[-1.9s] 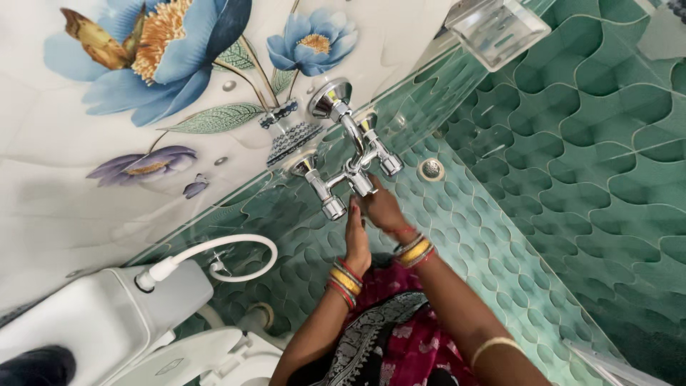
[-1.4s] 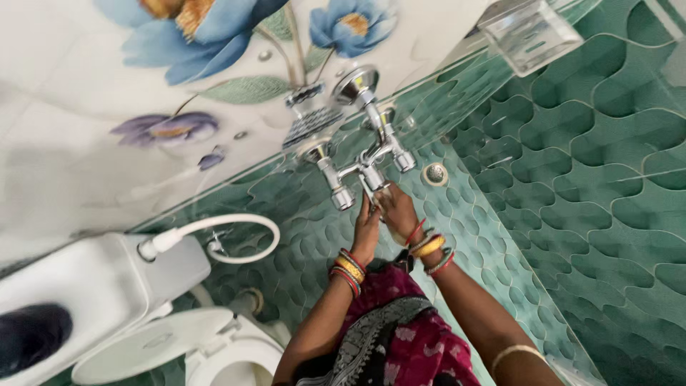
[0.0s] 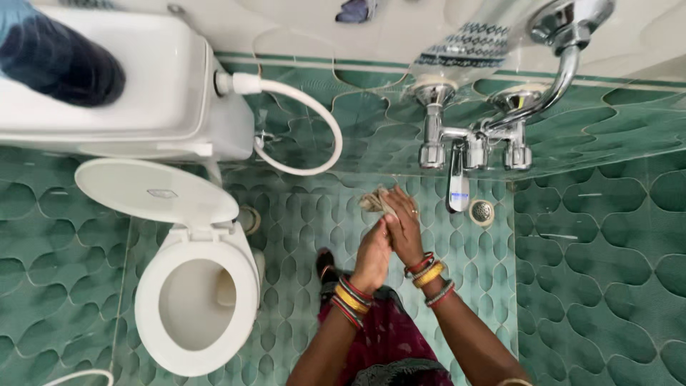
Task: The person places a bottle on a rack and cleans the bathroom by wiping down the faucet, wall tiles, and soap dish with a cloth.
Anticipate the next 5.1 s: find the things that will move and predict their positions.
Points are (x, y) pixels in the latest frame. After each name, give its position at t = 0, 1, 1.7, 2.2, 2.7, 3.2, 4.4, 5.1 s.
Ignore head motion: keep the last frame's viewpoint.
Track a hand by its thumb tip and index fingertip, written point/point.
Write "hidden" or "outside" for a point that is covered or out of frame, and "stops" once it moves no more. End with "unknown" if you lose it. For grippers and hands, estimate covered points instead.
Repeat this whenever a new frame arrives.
beige cleaning cloth: (377, 204) (441, 80) (409, 75) (494, 119) (462, 88) (423, 120) (383, 148) (403, 161)
left hand: (378, 223)/(392, 214) (348, 204)/(352, 193) (340, 210)/(343, 199) (363, 170)/(344, 145) (392, 104)/(366, 84) (384, 107)/(366, 85) (390, 113)/(345, 98) (384, 126)/(339, 128)
right hand: (385, 218)/(381, 200) (419, 91)/(431, 77) (381, 91)/(386, 74) (478, 112)/(521, 117) (444, 95)/(458, 77) (406, 130)/(413, 114) (429, 150)/(408, 142) (457, 143)/(439, 134)

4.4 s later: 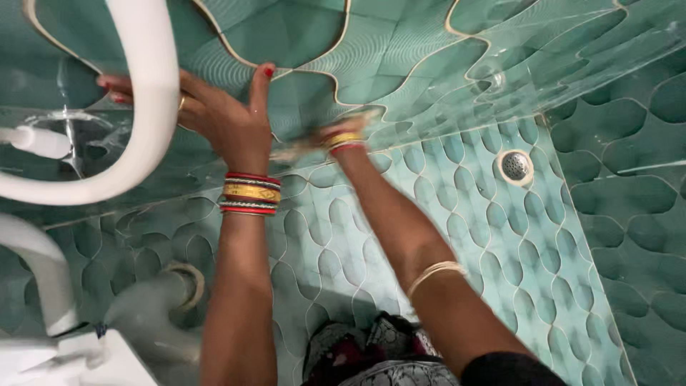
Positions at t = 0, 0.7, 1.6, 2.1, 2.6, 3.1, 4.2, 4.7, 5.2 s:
beige cleaning cloth: (327, 133) (358, 144) (387, 96) (506, 65) (464, 95) (575, 79) (412, 138) (451, 83) (672, 23)
left hand: (276, 74)/(176, 68) (275, 102)/(208, 126) (380, 91)/(401, 89) (377, 100)/(400, 96) (407, 104)/(421, 94) (388, 127)/(398, 114) (335, 140)/(353, 148) (373, 103)/(402, 106) (414, 77)/(402, 89)
right hand: (388, 120)/(360, 116) (425, 98)/(398, 93) (447, 97)/(460, 89) (483, 94)/(495, 88) (485, 92)/(468, 89) (598, 83)/(558, 62) (451, 96)/(437, 104) (430, 91)/(459, 63) (608, 26)/(643, 16)

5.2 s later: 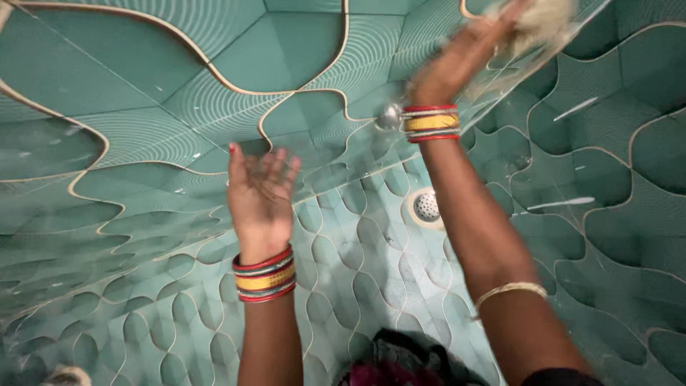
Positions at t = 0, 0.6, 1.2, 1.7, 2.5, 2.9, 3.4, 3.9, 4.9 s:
beige cleaning cloth: (533, 24) (543, 70) (551, 20) (635, 1) outside hidden outside outside hidden
left hand: (230, 149)/(254, 145) (299, 128)/(250, 102) (333, 117)/(291, 74) (322, 86)/(240, 7) (391, 86)/(254, 42) (355, 118)/(196, 126) (540, 155)/(429, 118) unknown
right hand: (464, 37)/(503, 18) (517, 39)/(560, 29) (421, 40)/outside (452, 13)/outside outside outside outside outside unknown

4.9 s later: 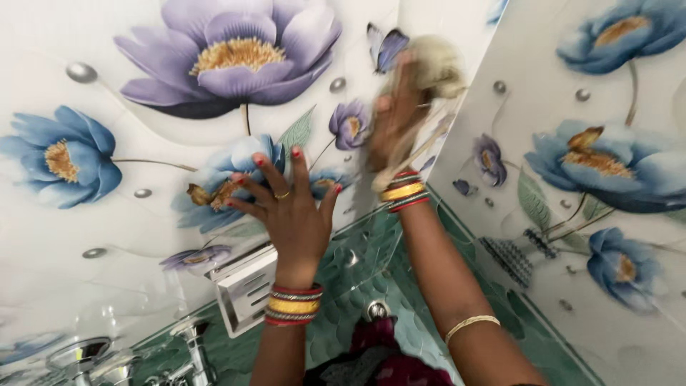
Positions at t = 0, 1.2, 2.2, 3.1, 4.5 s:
beige cleaning cloth: (432, 70) (336, 93) (373, 169) (292, 176) (476, 35)
left hand: (337, 184)/(292, 149) (351, 210)/(334, 168) (295, 268)/(266, 232) (285, 225)/(239, 198) (236, 217)/(174, 184)
right hand: (378, 108)/(396, 71) (322, 138)/(312, 115) (360, 191)/(351, 188) (300, 194)/(282, 186) (437, 51)/(479, 5)

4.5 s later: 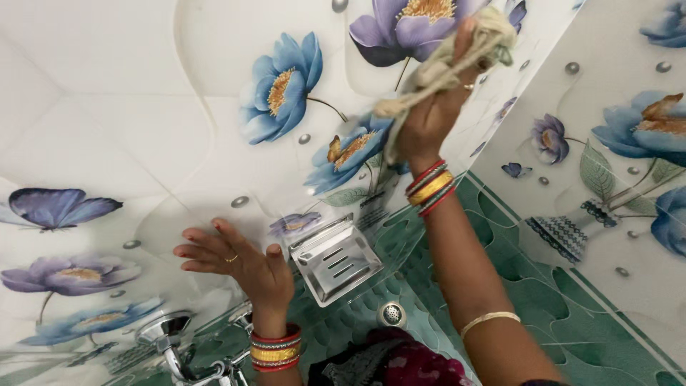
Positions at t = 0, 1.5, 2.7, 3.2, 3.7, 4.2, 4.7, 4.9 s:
beige cleaning cloth: (466, 54) (322, 169) (105, 275) outside (82, 269) (18, 176) outside (74, 167)
left hand: (272, 244)/(212, 223) (152, 359)/(122, 311) outside outside outside outside outside outside
right hand: (434, 71)/(464, 29) (292, 217)/(290, 187) (112, 301)/(83, 286) (8, 338)/outside (92, 307)/(38, 298) (7, 245)/outside outside (41, 223)/(49, 177)

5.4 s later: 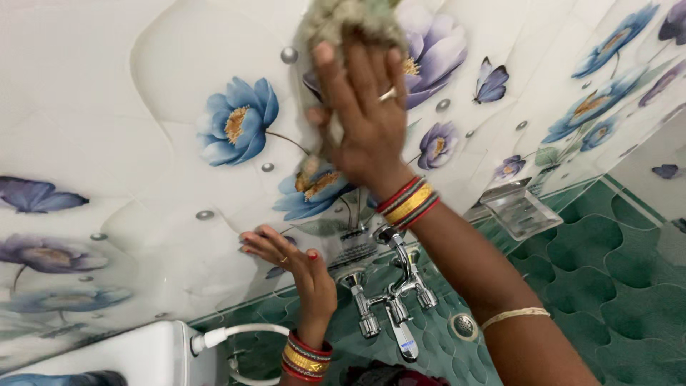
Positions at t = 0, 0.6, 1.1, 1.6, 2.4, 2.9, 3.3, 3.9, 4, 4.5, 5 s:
beige cleaning cloth: (352, 24) (385, 69) (274, 231) (230, 285) (360, 268) (234, 298) (332, 300) (356, 296) (352, 301) (347, 315) (395, 322)
left hand: (312, 250)/(261, 230) (263, 301)/(223, 264) (208, 330)/(188, 299) (221, 323)/(211, 299) (246, 313)/(251, 300) (209, 324)/(234, 305) (245, 321)/(255, 312) (339, 303)/(360, 306) (342, 315)/(363, 319) (339, 318)/(335, 308) (403, 342)/(381, 318)
right hand: (319, 118)/(331, 68) (345, 123)/(369, 76) (276, 254)/(256, 238) (250, 299)/(219, 291) (359, 258)/(373, 258) (250, 322)/(239, 304) (321, 319)/(310, 306) (352, 316)/(363, 305) (352, 325)/(360, 309) (353, 344)/(349, 327) (398, 329)/(403, 312)

